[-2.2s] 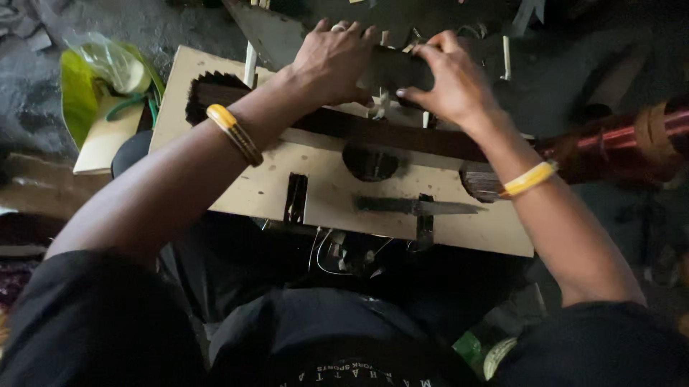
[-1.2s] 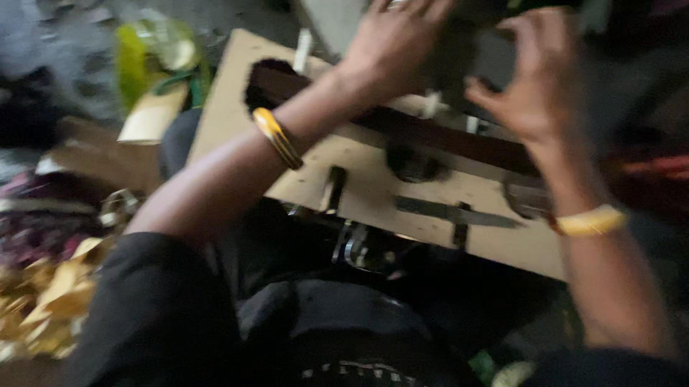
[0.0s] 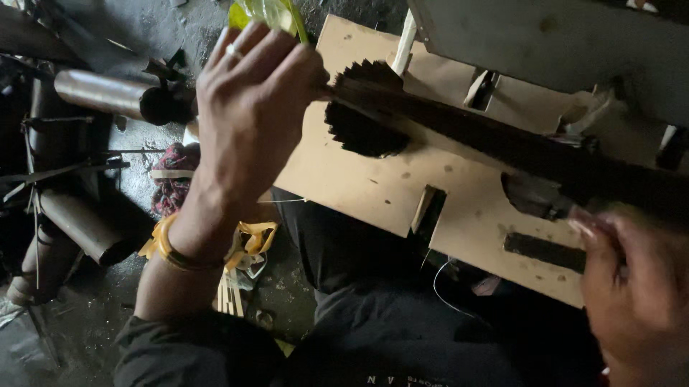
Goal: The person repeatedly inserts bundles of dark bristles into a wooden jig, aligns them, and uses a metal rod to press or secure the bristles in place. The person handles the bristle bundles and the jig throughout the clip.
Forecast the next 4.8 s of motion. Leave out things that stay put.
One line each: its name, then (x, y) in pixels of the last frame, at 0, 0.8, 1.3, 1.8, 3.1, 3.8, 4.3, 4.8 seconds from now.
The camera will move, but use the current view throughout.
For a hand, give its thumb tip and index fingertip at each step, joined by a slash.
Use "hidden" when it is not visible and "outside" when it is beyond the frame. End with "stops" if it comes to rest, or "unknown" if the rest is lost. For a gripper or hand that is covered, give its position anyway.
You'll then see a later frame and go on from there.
long grey metal lamination strip: (463, 151) (477, 147) (464, 151) (478, 149) (465, 155) (490, 164) (494, 157) (532, 166)
left hand: (321, 77)/(303, 82) (319, 69)/(268, 29) (344, 117)/(328, 105) (343, 121)/(329, 114) (348, 113)/(286, 88) (349, 127)/(334, 115) (371, 131)/(350, 115) (447, 168)/(548, 69)
right hand: (587, 239)/(604, 236) (577, 226)/(594, 211) (567, 237)/(584, 226) (592, 252)/(613, 243) (607, 218)/(640, 199) (664, 216)/outside (653, 220)/(685, 215) (657, 208)/(663, 151)

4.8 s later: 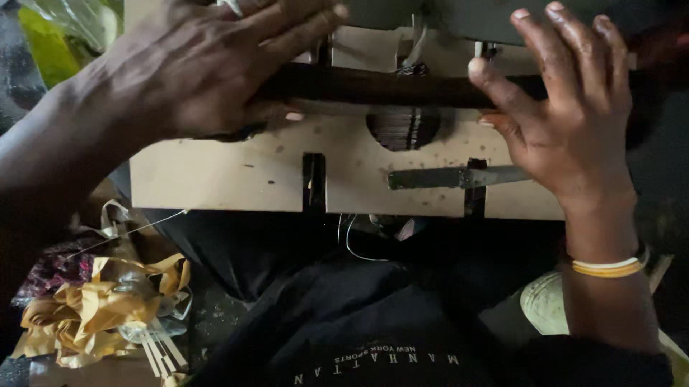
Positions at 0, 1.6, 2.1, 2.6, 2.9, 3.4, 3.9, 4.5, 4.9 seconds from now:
long grey metal lamination strip: hidden hidden (522, 134) (521, 139) (523, 132) (518, 128) (525, 131) (448, 125) (444, 125)

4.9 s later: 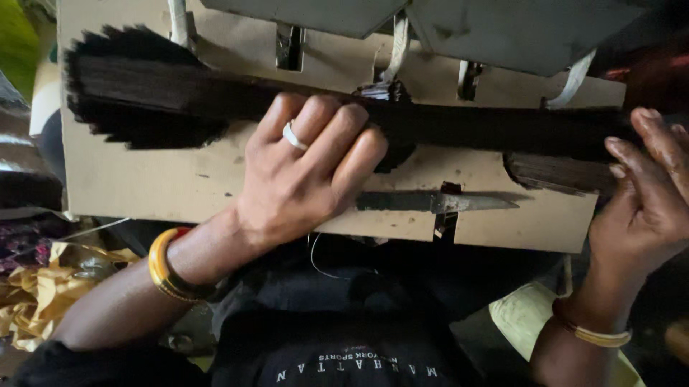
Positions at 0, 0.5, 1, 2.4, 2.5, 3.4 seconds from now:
long grey metal lamination strip: (409, 140) (412, 120) (365, 117) hidden hidden hidden
left hand: (353, 149)/(362, 135) (313, 117)/(301, 67) (249, 116)/(229, 40) unknown
right hand: (633, 148)/(612, 139) (597, 155)/(627, 117) (501, 150)/(471, 126) outside outside outside

